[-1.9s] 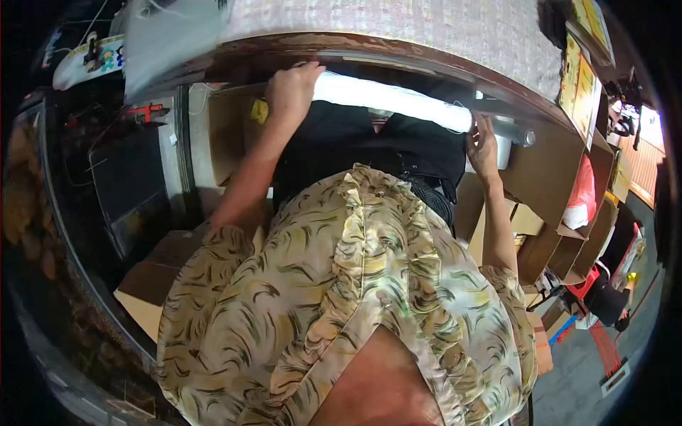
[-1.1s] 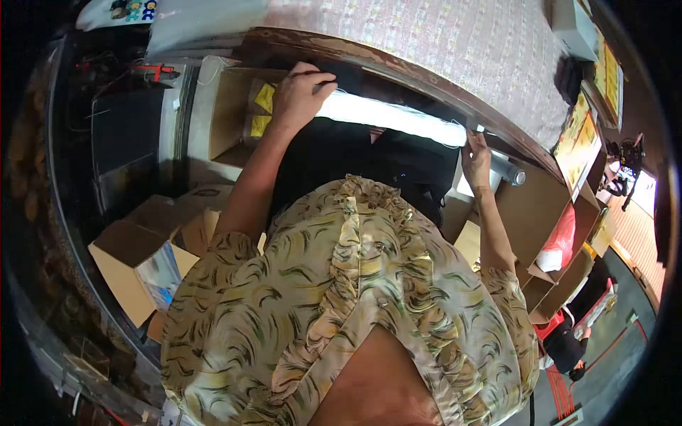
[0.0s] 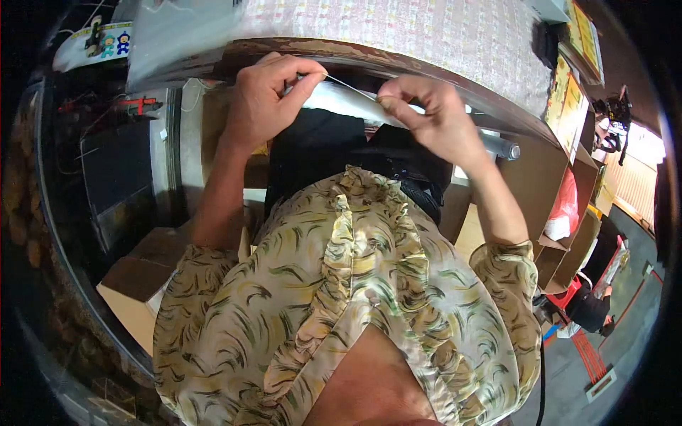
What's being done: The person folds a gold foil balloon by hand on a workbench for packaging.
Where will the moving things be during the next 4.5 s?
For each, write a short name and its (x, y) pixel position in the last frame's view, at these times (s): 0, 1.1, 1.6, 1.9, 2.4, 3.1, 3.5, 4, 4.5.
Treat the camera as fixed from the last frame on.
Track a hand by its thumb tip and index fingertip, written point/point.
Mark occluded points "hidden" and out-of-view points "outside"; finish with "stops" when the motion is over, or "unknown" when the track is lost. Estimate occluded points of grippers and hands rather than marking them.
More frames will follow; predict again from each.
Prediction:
white string: (352, 88) (475, 58) (489, 55) (487, 45) (533, 88) (517, 9) outside (561, 66) hidden
left hand: (317, 78)/(317, 72) (470, 57)/(455, 63) (471, 53)/(464, 63) (481, 71)/(479, 85) (508, 76)/(486, 89) outside/(489, 14) outside/(517, 10) outside/(524, 1) outside/(541, 25)
right hand: (388, 103)/(382, 93) (496, 49)/(482, 40) (499, 65)/(482, 73) (520, 40)/(500, 23) (554, 95)/(529, 91) (552, 71)/(531, 13) (550, 47)/outside (577, 132)/(546, 59) (569, 49)/outside

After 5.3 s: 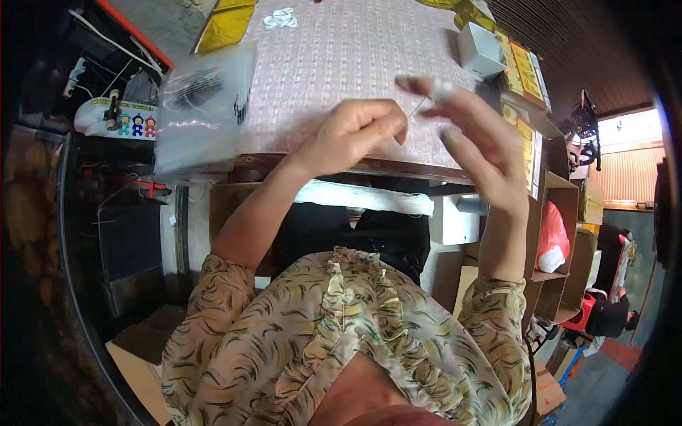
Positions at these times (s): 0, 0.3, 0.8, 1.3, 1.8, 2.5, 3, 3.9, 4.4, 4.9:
white string: (440, 92) (414, 91) (385, 104) (390, 127) (390, 146) (324, 48) (270, 23) hidden hidden hidden
left hand: (401, 121)/(402, 138) (383, 118)/(384, 138) (373, 103)/(382, 119) (388, 138)/(387, 127) (388, 157)/(382, 141) (311, 46)/(310, 45) (268, 13)/(266, 13) (300, 15)/outside (335, 84)/(331, 56) (327, 110)/(310, 72)
right hand: (448, 129)/(422, 91) (428, 144)/(410, 100) (385, 127)/(377, 112) (389, 148)/(380, 141) (394, 159)/(385, 149) (435, 86)/(441, 55) (412, 61)/(410, 56) (400, 41)/(404, 40) (335, 98)/(340, 68) (396, 77)/(408, 63)

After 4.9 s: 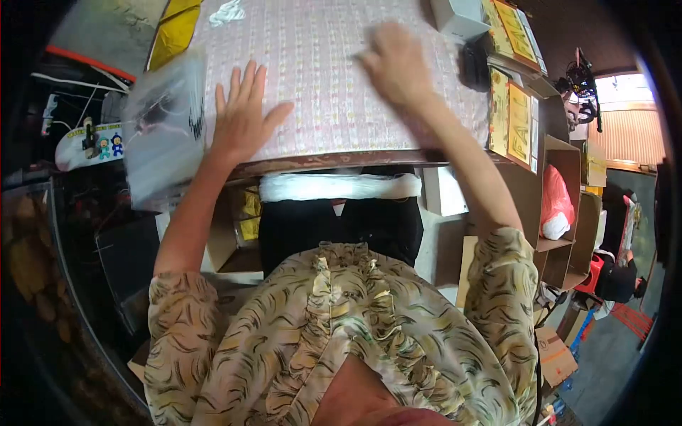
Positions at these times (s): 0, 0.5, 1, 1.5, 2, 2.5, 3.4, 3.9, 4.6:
white string: hidden hidden hidden hidden hidden hidden (307, 180) (360, 149) (378, 124)
left hand: (285, 105)/(260, 66) (289, 121)/(259, 75) (268, 60)/(262, 40) (292, 199)/(294, 192) (287, 200)/(291, 193) (290, 203)/(291, 196) (261, 136)/(336, 142) (353, 150)/(348, 151) (357, 124)/(359, 126)
right hand: (359, 54)/(373, 35) (389, 5)/outside (412, 82)/(428, 57) (411, 195)/(408, 188) (401, 193)/(397, 186) (401, 194)/(397, 189) (320, 180)/(317, 174) (378, 140)/(369, 139) (386, 126)/(366, 130)

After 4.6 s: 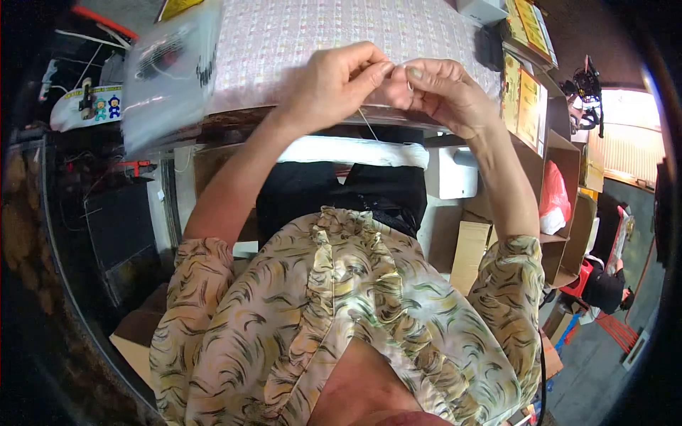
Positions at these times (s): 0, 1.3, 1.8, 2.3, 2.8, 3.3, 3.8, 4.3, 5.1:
white string: (405, 72) (404, 53) (386, 92) (434, 57) (392, 30) outside (389, 73) (355, 62) (356, 28)
left hand: (384, 72)/(384, 76) (393, 92)/(391, 98) (371, 81)/(361, 95) (389, 75)/(386, 97) (366, 32)/(377, 61) (374, 29)/(378, 59) (329, 5)/(339, 32) (298, 9)/(316, 28) (342, 22)/(350, 48)
right hand: (415, 73)/(393, 76) (428, 31)/(405, 24) (401, 96)/(388, 110) (451, 74)/(413, 72) (422, 70)/(381, 18) (450, 50)/outside (412, 127)/(347, 88) (395, 75)/(355, 37) (354, 49)/(342, 43)

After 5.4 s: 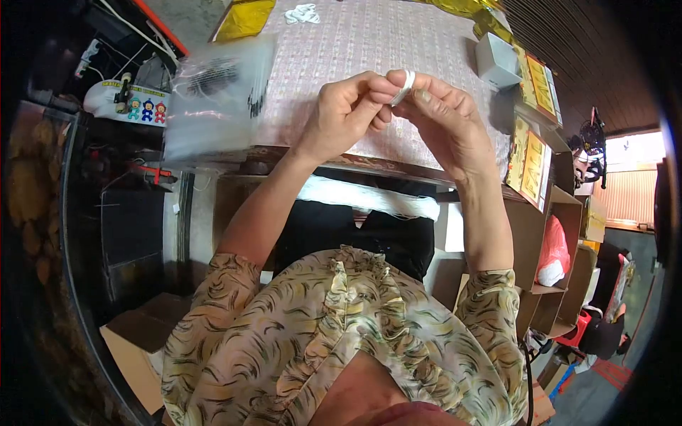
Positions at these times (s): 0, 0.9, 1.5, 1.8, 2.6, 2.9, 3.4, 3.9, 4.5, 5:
white string: (405, 86) (395, 110) (395, 148) (367, 84) hidden hidden hidden hidden hidden hidden
white string: hidden hidden hidden hidden hidden hidden (400, 218) (398, 211) (394, 209) (391, 208)
left hand: (383, 94)/(396, 96) (383, 125)/(390, 106) (385, 155)/(373, 138) (352, 72)/(348, 71) (327, 64)/(323, 56) (351, 208)/(355, 205) (390, 215)/(391, 212) (390, 207)/(390, 207) stops
right hand: (421, 94)/(393, 83) (395, 125)/(382, 123) (400, 148)/(391, 144) (423, 82)/(408, 70) (446, 217)/(442, 202) (435, 224)/(436, 205) (433, 221)/(435, 203) (403, 216)/(403, 209) (401, 212)/(400, 210) (398, 212)/(397, 209)

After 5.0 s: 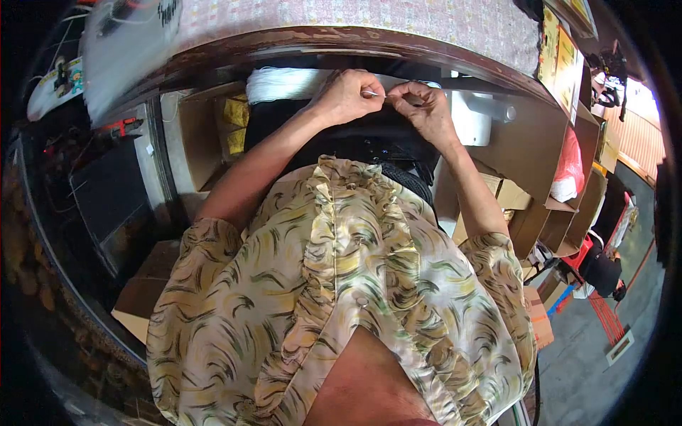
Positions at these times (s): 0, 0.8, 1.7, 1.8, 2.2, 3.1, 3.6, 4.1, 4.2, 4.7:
white string: (384, 96) (414, 45) (449, 4) (454, 4) outside (501, 29) (503, 23) hidden hidden hidden
left hand: (378, 99)/(379, 98) (395, 36)/(432, 53) (445, 2)/(427, 6) outside/(425, 0) outside/(444, 1) (472, 14)/(469, 41) outside/(465, 3) outside/(482, 5) outside outside
right hand: (393, 101)/(391, 97) (426, 82)/(427, 75) (450, 19)/(436, 8) (459, 21)/(441, 16) outside (534, 42)/(497, 44) (519, 31)/(497, 23) unknown

